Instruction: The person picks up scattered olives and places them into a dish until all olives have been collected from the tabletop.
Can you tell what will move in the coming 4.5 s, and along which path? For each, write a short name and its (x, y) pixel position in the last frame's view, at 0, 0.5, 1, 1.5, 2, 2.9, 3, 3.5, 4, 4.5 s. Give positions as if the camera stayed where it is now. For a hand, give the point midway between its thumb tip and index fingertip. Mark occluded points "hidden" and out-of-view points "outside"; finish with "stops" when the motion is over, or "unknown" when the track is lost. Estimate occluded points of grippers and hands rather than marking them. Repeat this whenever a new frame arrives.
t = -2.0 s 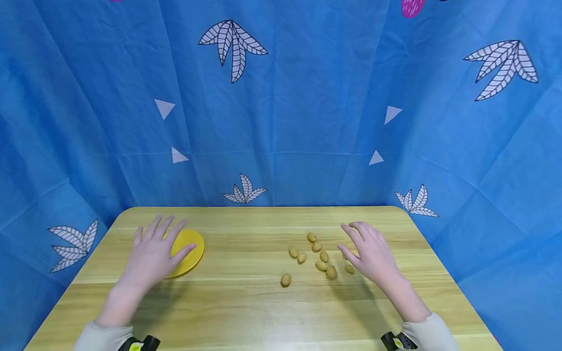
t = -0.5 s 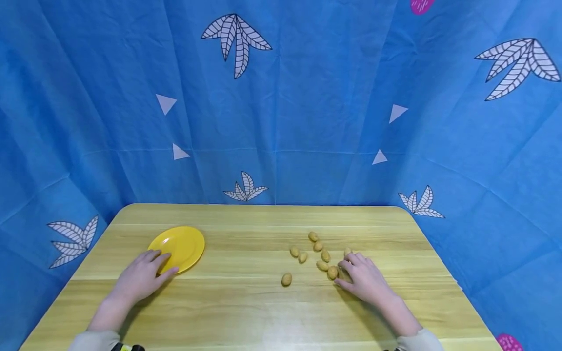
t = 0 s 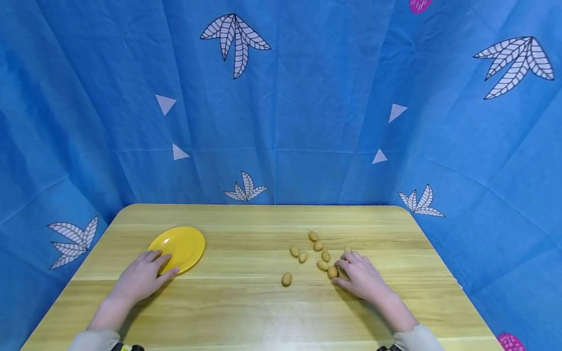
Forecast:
tan olive: (333, 272) (332, 273) (331, 273) (328, 263) (312, 256) (281, 255) (278, 255) (265, 255) (246, 251) (225, 246)
right hand: (335, 272) (333, 272) (334, 271) (329, 263) (312, 256) (283, 254) (281, 255) (267, 254) (248, 251) (228, 246)

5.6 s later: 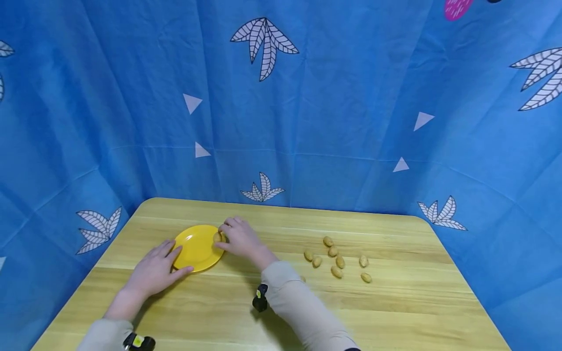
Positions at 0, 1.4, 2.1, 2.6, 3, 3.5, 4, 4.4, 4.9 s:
tan olive: (217, 238) (197, 236) stops
right hand: (220, 238) (205, 230) (222, 221) (240, 221) (261, 229) (281, 245) (291, 266) (295, 276) (299, 281)

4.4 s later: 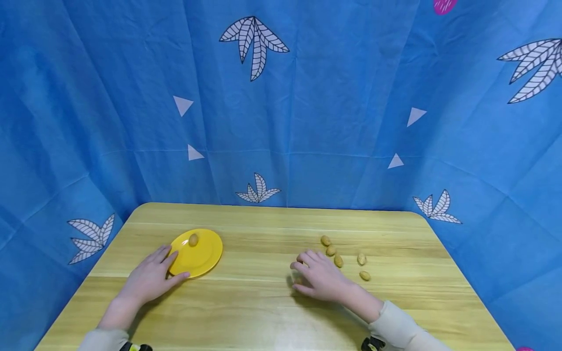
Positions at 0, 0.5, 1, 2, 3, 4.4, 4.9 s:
tan olive: (298, 281) (298, 281) (298, 282) (266, 272) (225, 252) (209, 236) (204, 238)
right hand: (294, 276) (298, 280) (300, 281) (268, 271) (230, 252) (213, 236) (207, 237)

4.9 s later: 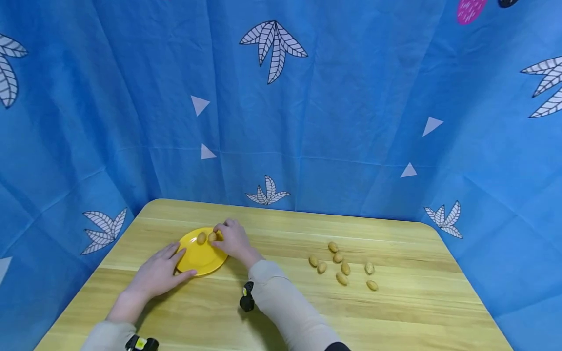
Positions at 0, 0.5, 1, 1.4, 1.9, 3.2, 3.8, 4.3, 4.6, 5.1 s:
right hand: (216, 236) (214, 236) (220, 233) (233, 234) (255, 241) (319, 255) (315, 258) (313, 259) (313, 259) (309, 259)

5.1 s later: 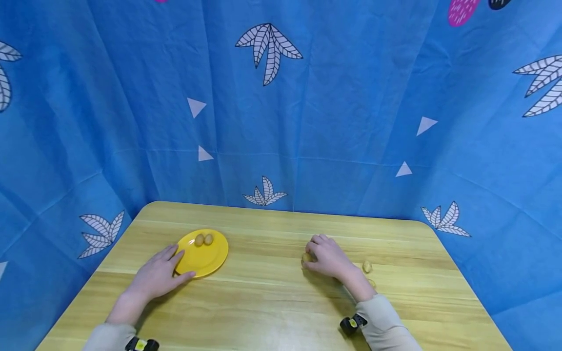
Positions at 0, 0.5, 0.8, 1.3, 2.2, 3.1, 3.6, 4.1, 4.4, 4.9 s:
tan olive: (306, 257) (296, 253) (286, 252) (268, 250) (237, 245) (221, 241) (215, 241) stops
right hand: (307, 258) (296, 253) (287, 251) (268, 251) (237, 248) (223, 242) stops

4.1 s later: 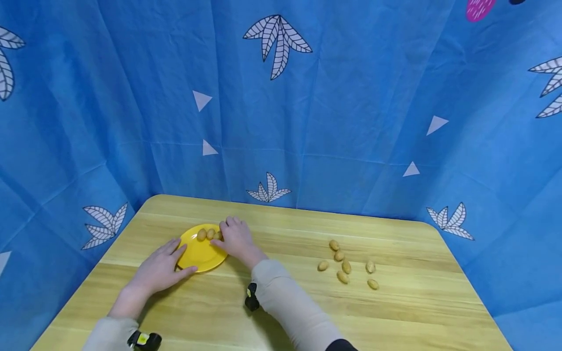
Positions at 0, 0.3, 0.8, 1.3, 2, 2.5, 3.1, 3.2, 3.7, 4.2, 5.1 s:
right hand: (220, 236) (218, 236) (222, 237) (235, 232) (270, 232) (297, 243) (320, 255) (321, 255) (324, 260) (325, 264) (318, 263)

